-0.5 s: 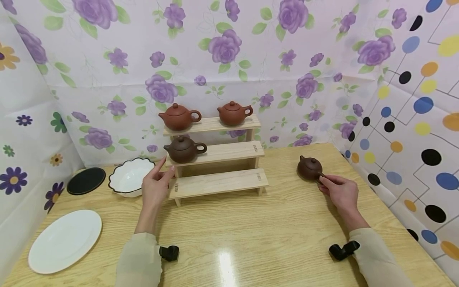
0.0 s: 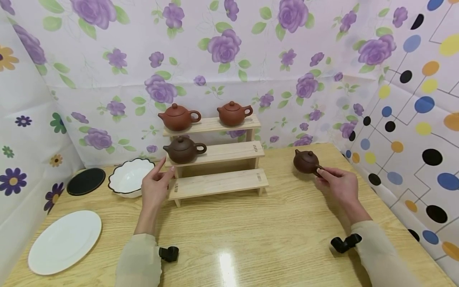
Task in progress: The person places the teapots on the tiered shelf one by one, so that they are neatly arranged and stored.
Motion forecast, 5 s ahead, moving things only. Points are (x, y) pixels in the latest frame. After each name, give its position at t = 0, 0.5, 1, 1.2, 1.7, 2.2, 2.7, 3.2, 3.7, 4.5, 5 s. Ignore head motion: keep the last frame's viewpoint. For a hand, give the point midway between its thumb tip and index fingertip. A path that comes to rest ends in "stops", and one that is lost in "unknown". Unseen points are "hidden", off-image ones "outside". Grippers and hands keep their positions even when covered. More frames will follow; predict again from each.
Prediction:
dark brown clay teapot: (306, 162) (301, 155) (295, 145) (290, 143) (273, 140) (254, 140) (242, 141) (238, 144) stops
right hand: (315, 169) (312, 160) (307, 149) (303, 145) (287, 141) (269, 139) (256, 139) (252, 140) stops

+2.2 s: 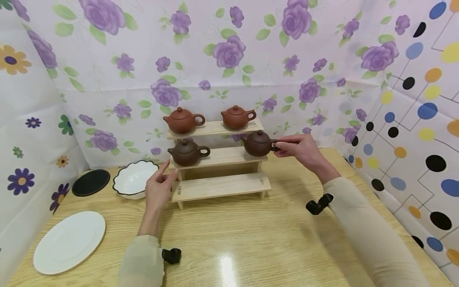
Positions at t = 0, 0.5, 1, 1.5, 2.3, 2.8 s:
dark brown clay teapot: (257, 144) (245, 145) (242, 147) stops
right hand: (272, 143) (259, 143) (255, 144) stops

